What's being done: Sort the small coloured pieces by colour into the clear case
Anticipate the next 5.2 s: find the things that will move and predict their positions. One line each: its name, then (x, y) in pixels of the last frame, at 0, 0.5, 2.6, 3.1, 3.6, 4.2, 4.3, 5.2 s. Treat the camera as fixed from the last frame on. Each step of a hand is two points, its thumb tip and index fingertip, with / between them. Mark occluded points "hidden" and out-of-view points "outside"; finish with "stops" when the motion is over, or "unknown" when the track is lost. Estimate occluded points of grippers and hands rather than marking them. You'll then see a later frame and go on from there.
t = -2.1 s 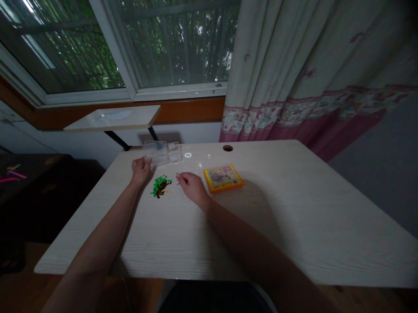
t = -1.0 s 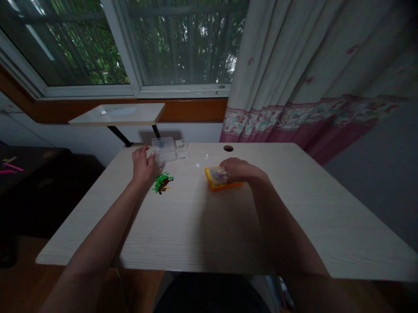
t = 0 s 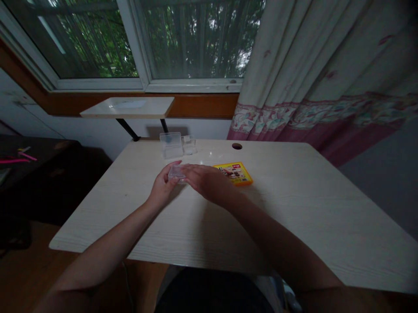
clear hinged plastic case: (178, 173) (178, 174) (185, 173) (187, 171) (185, 169) (171, 166) (170, 166) (174, 167)
left hand: (179, 178)/(181, 163) (179, 177)/(181, 163) (169, 174)/(175, 157) (169, 173)/(175, 157) (177, 180)/(175, 158) (164, 168)/(161, 156) (163, 167)/(161, 155) (172, 177)/(167, 153)

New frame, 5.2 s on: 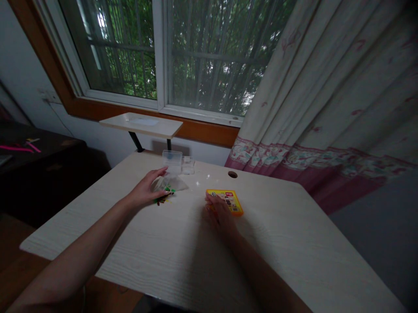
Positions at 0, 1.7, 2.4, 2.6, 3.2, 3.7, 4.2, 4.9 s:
orange plastic case: (226, 203) (226, 203) (226, 203) (223, 203) (220, 204) (195, 205) (190, 209) (189, 202)
clear hinged plastic case: (170, 183) hidden (177, 164) stops
right hand: (209, 210)/(207, 194) (206, 211)/(201, 198) (207, 208)/(202, 197) (216, 203)/(212, 197) (220, 218)/(222, 194) (193, 225)/(205, 194) (197, 218)/(199, 199) (220, 196)/(206, 198)

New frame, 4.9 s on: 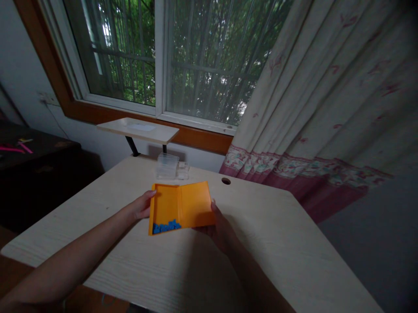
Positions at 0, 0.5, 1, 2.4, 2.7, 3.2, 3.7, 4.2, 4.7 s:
orange plastic case: (180, 207) (176, 198) (150, 173) (162, 183) (164, 186) (166, 187) (168, 188) (169, 189) (171, 190)
left hand: (157, 194)/(172, 194) (147, 184)/(164, 185) (127, 170)/(138, 164) (150, 196)/(159, 168) (152, 197)/(160, 168) (154, 200)/(162, 169) (154, 204)/(164, 172) stops

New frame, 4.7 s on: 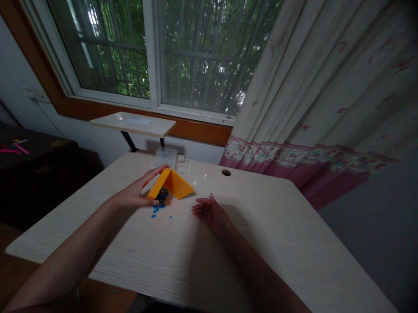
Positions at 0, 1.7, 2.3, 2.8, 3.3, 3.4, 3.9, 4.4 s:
orange plastic case: (170, 183) hidden (196, 173) stops
left hand: (156, 200)/(164, 167) (146, 167)/(146, 158) (151, 171)/(151, 162) (177, 198)/(183, 185) (211, 240)/(213, 211) (211, 239)/(213, 213) unknown

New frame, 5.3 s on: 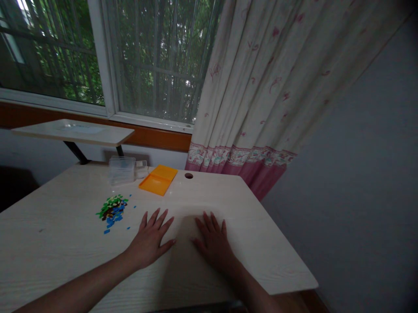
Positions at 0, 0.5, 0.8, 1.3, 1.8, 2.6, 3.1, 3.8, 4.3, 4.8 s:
orange plastic case: (158, 180) (158, 180) (158, 180) (158, 180) (158, 180) (162, 179) (189, 183) (190, 184) (193, 185) (203, 186)
pile of small coloured pieces: (113, 210) (113, 210) (113, 210) (113, 210) (119, 210) (132, 226) (159, 230) (169, 226) (175, 224) (175, 225)

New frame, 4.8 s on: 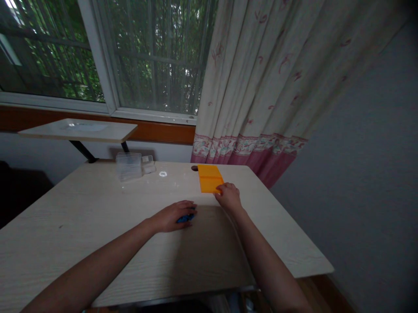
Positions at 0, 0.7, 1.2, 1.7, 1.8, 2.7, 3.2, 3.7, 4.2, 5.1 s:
clear hinged plastic case: (129, 166) (129, 166) (129, 166) (129, 166) (129, 165) (182, 183) (188, 184) (187, 184) (187, 184) (196, 185)
clear hinged plastic case: hidden hidden hidden hidden hidden (129, 167) (129, 167) (129, 167) (129, 165) (175, 185)
left hand: (191, 227)/(198, 214) (187, 211)/(194, 201) (131, 174)/(128, 166) (125, 174)/(126, 171) (126, 173)/(126, 171) (173, 192)/(175, 190) (173, 195)/(177, 185) (137, 181)/(137, 169) (136, 177)/(139, 171) (169, 192)/(173, 188)
right hand: (216, 193)/(217, 189) (212, 193)/(212, 190) (212, 193)/(212, 190) (213, 192)/(213, 190) (213, 192)/(213, 190) (209, 193)/(209, 191) (201, 198)/(198, 189) (202, 198)/(197, 191) (202, 198)/(197, 190) (205, 194)/(204, 192)

